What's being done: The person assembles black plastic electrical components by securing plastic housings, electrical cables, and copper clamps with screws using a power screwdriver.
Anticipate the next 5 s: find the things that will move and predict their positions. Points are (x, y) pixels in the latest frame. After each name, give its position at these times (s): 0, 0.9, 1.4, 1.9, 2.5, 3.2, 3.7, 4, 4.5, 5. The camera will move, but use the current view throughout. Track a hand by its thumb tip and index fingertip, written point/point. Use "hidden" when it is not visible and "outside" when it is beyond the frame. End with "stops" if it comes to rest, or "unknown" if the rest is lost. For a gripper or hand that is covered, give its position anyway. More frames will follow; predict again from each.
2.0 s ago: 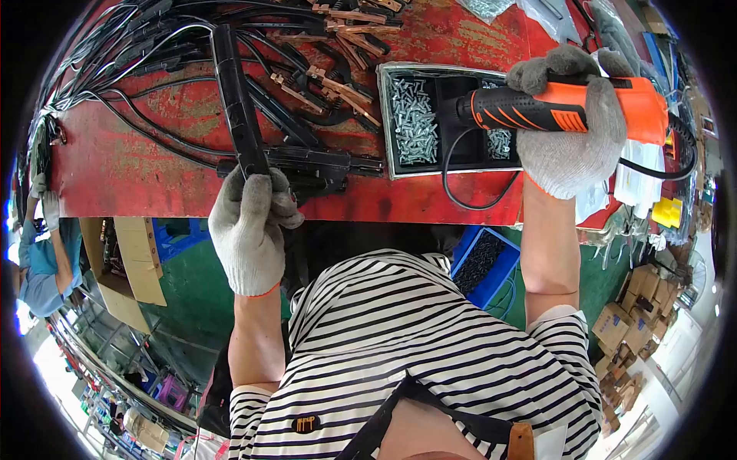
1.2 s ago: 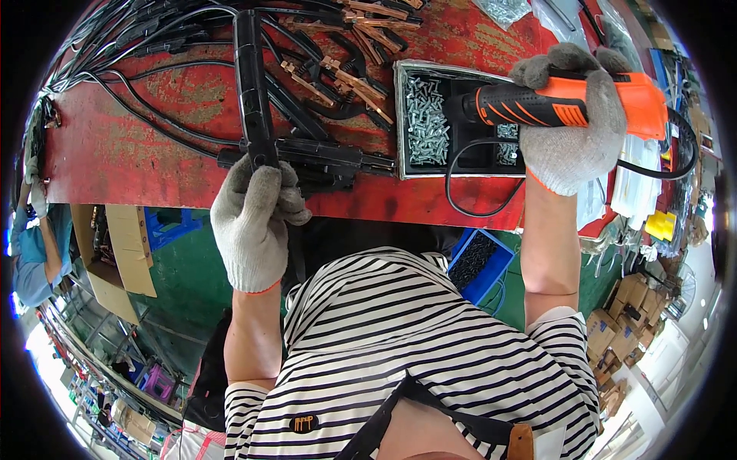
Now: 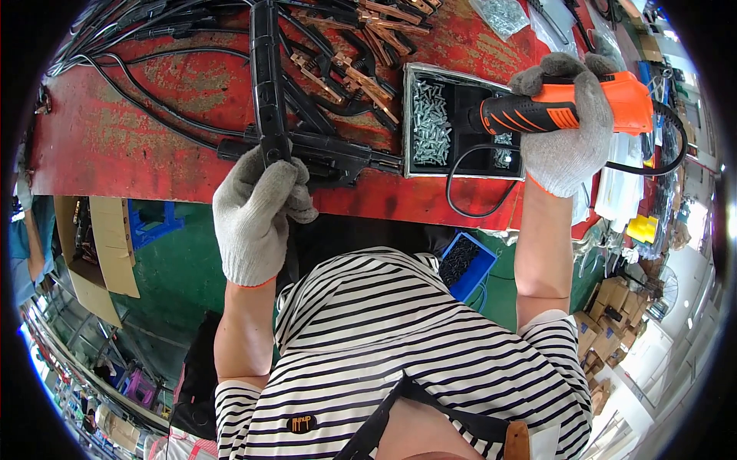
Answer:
orange and black power screwdriver: (557, 109) (537, 122) (379, 78) (438, 63) (417, 71) (330, 55) (620, 102) (618, 166) (602, 164) (598, 160)
black electrode holder with cable: (268, 94) (273, 100) (266, 110) (264, 109) (274, 109) (274, 113) (264, 95) (274, 88) (284, 77) (285, 79)
left hand: (280, 163)/(288, 149) (300, 175)/(303, 161) (295, 188)/(298, 172) (293, 188)/(298, 177) (302, 185)/(304, 169) (301, 182)/(302, 162) (283, 171)/(293, 155) (290, 153)/(302, 142) (302, 142)/(306, 130) (300, 144)/(303, 130)

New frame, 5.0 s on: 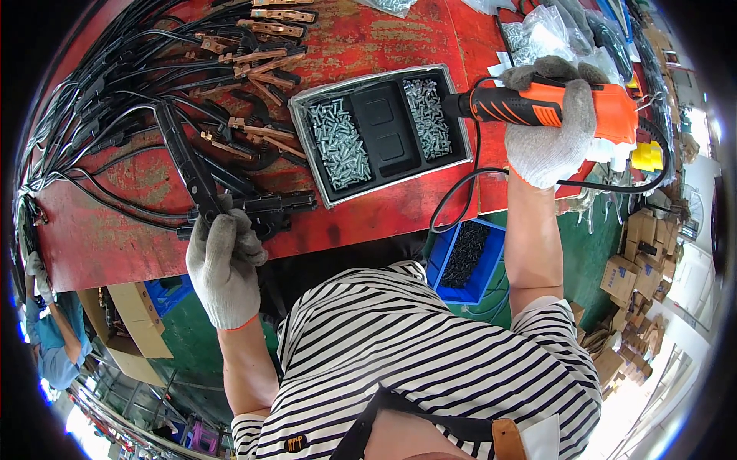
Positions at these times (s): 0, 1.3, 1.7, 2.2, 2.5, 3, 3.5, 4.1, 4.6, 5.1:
orange and black power screwdriver: (539, 108) (553, 106) (405, 125) (213, 220) (203, 230) (232, 212) (227, 222) (210, 227) (328, 93) (457, 91)
black electrode holder with cable: (190, 168) (190, 171) (193, 185) (188, 189) (187, 190) (187, 192) (192, 191) (187, 185) (179, 204) (210, 177)
left hand: (219, 217)/(225, 199) (234, 220)/(240, 213) (245, 228)/(248, 220) (245, 237)/(246, 225) (244, 238)/(244, 225) (244, 236)/(246, 229) (245, 233)/(250, 226) (237, 237)/(242, 225) (218, 246)/(235, 232) (281, 200)/(236, 149)
right hand: (576, 92)/(578, 64) (637, 98)/(616, 59) unknown

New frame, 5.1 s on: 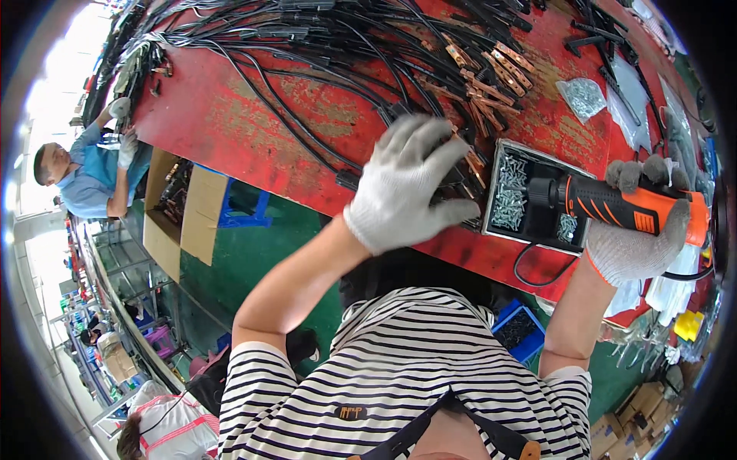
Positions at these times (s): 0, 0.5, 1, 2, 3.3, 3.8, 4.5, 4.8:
orange and black power screwdriver: (616, 207) (603, 201) (603, 210) (559, 232) (473, 252) (474, 235) (461, 229) (467, 215)
black electrode holder with cable: (432, 155) (432, 182) (408, 188) (408, 188) (408, 188) hidden hidden hidden
black electrode holder with cable: hidden (411, 215) (387, 195) stops
black electrode holder with copper jaw and cable: hidden hidden hidden (422, 129) (390, 128) (375, 169) (379, 168) (396, 154)
left hand: (469, 208)/(464, 151) (404, 245)/(436, 169) (361, 95)/(359, 74) (425, 144)/(423, 128) (296, 61)/(304, 68) (349, 130)/(369, 144) (365, 134)/(392, 154) (389, 134)/(411, 150)
right hand: (681, 220)/(674, 167) (658, 204)/(651, 162) (655, 205)/(649, 167) (571, 198)/(563, 163) (474, 223)/(431, 178) (472, 233)/(427, 187) (454, 199)/(421, 177) (464, 167)/(431, 158)

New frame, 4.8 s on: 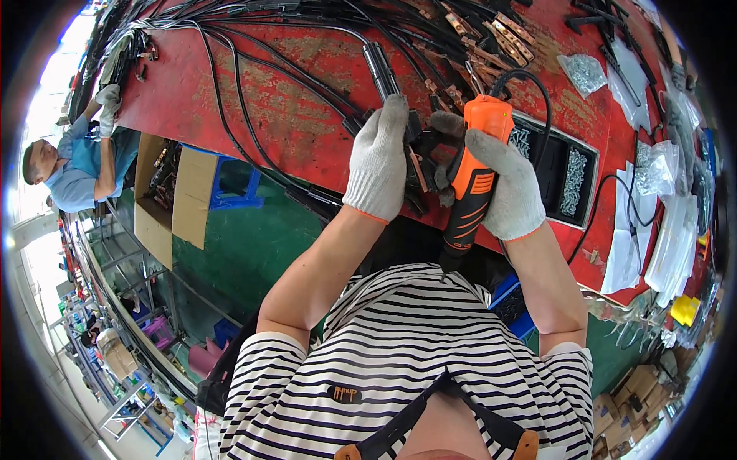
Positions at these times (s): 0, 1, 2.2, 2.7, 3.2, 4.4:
orange and black power screwdriver: (474, 182) (447, 162) (419, 148) (421, 149) (426, 109) (414, 136)
black electrode holder with copper jaw and cable: (398, 118) (393, 110) (365, 125) (378, 126) (384, 121) (378, 121)
left hand: (391, 99)/(413, 117) (377, 93)/(420, 112) (379, 164)/(364, 138) (391, 170)/(374, 156) (403, 203)/(369, 173) (399, 199)/(381, 183)
right hand: (473, 130)/(435, 124) (456, 113)/(434, 101) (387, 119)/(373, 115) (394, 122)/(374, 99) (403, 68)/(389, 45) (387, 130)/(389, 108)

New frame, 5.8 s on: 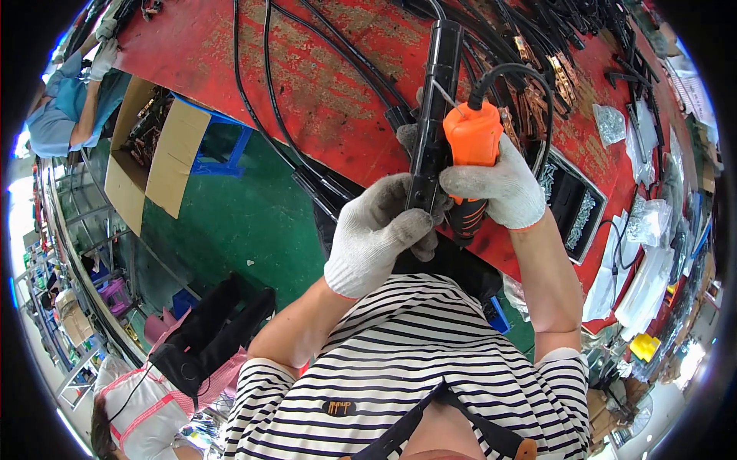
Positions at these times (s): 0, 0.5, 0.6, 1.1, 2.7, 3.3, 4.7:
orange and black power screwdriver: (471, 170) (474, 170) (474, 170) (630, 214) (631, 222) (627, 223) (611, 184)
black electrode holder with copper jaw and cable: (433, 124) (433, 121) (434, 122) (443, 105) (464, 107) (467, 109) (468, 119)
left hand: (427, 211)/(426, 188) (433, 215)/(431, 195) (435, 210)/(434, 193) (422, 171)/(433, 169) (457, 168)/(455, 164) (467, 167)/(463, 160) (474, 188)/(469, 179)
right hand: (444, 183)/(422, 118) (442, 185)/(425, 140) (445, 181)/(427, 138) (681, 185)/(658, 137) (658, 220)/(661, 197) (664, 233)/(667, 205) (699, 226)/(692, 167)

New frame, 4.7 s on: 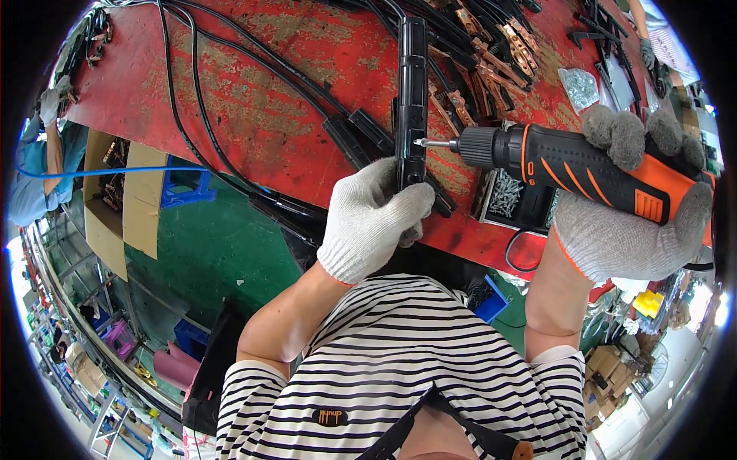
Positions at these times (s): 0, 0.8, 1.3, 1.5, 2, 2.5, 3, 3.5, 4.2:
orange and black power screwdriver: (587, 170) (561, 143) (557, 121) (564, 123) (634, 186) (638, 253) (628, 238) (632, 239) (611, 209)
left hand: (427, 192)/(423, 180) (423, 190)/(421, 190) (417, 185)/(417, 185) (416, 185)/(415, 187) (423, 178)/(424, 176) (423, 167)/(420, 159) (420, 168)/(415, 157) (419, 169)/(416, 159) (444, 186)/(436, 185)
right hand: (699, 216)/(688, 143) (678, 125)/(641, 45) (622, 65)/(616, 33) (605, 57)/(601, 38) (707, 208)/(698, 146) (667, 261)/(669, 245) (653, 242)/(655, 223) (658, 245)/(660, 225) (702, 236)/(683, 188)

